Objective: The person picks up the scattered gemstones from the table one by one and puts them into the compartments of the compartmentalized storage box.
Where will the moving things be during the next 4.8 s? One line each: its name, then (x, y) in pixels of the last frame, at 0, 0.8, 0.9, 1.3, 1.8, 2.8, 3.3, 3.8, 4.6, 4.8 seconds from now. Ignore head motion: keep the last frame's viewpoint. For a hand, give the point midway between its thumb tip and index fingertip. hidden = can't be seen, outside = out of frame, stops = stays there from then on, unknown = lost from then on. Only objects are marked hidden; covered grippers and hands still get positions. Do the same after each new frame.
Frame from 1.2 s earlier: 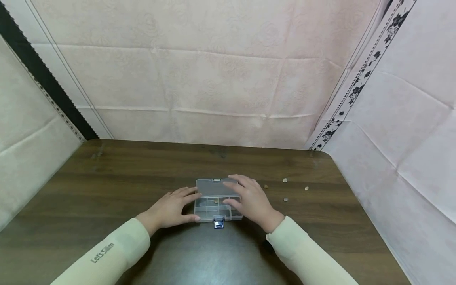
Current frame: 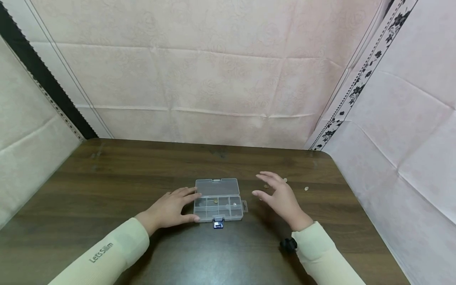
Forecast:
right hand: (253, 185) (272, 184) (273, 184) (277, 187) (280, 192) (282, 200) (282, 201) (282, 201) (281, 201) (279, 197)

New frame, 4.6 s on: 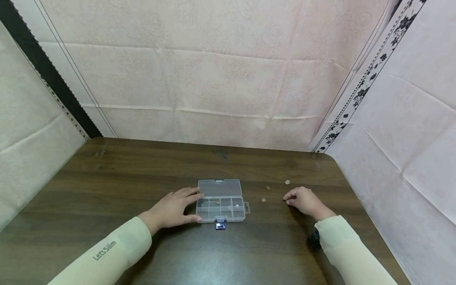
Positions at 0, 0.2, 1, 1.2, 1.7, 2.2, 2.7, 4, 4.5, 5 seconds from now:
small pale gray gemstone: (286, 200) (284, 198) (273, 189) (270, 189) (263, 189) (252, 189) (242, 187) (222, 189) (213, 193) (204, 198)
right hand: (283, 202) (282, 199) (273, 190) (270, 190) (261, 190) (251, 191) (239, 189) (220, 192) (211, 196) (204, 201)

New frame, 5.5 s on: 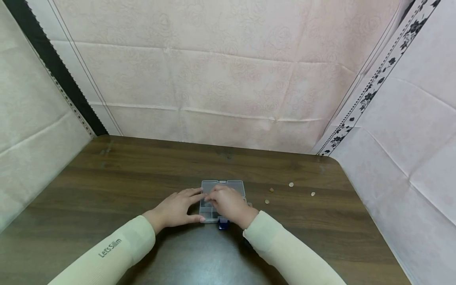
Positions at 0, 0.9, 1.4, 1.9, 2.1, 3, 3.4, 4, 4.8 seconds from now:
right hand: (205, 203) (202, 200) (207, 193) (220, 191) (226, 190) (252, 183) (265, 179) (281, 179) (295, 182)

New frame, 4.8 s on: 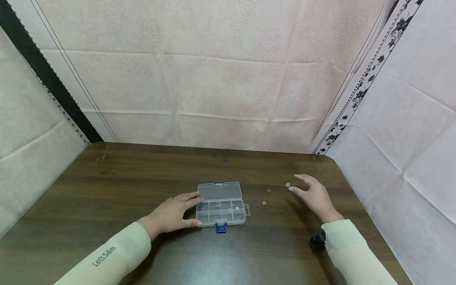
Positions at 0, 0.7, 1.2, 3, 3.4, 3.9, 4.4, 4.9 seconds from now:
small cream gemstone: hidden hidden hidden (308, 193) (307, 193) (304, 189) (300, 187) (294, 184)
right hand: (291, 182) (301, 183) (304, 187) (307, 194) (306, 194) (302, 190) (298, 189) (293, 184)

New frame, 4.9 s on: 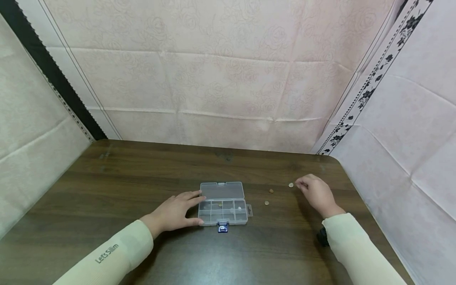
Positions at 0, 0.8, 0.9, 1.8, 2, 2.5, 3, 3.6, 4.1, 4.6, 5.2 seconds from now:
small cream gemstone: (297, 184) (286, 185) (283, 185) (269, 190) (266, 191) (256, 197) (250, 203) (245, 209) (243, 211) (241, 213) (239, 215)
right hand: (296, 185) (284, 185) (282, 186) (267, 192) (264, 193) (255, 198) (248, 205) (243, 212) (241, 213) (239, 216) (234, 211)

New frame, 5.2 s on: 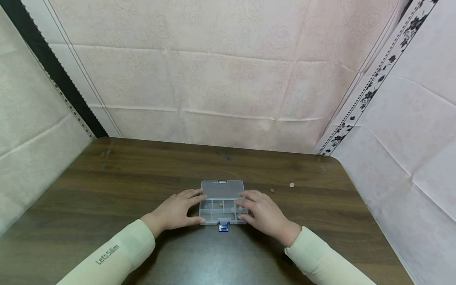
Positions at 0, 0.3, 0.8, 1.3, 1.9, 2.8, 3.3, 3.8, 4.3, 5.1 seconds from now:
right hand: (235, 210) (236, 207) (249, 197) (262, 190) (272, 184) (284, 178) (287, 179) (287, 181) stops

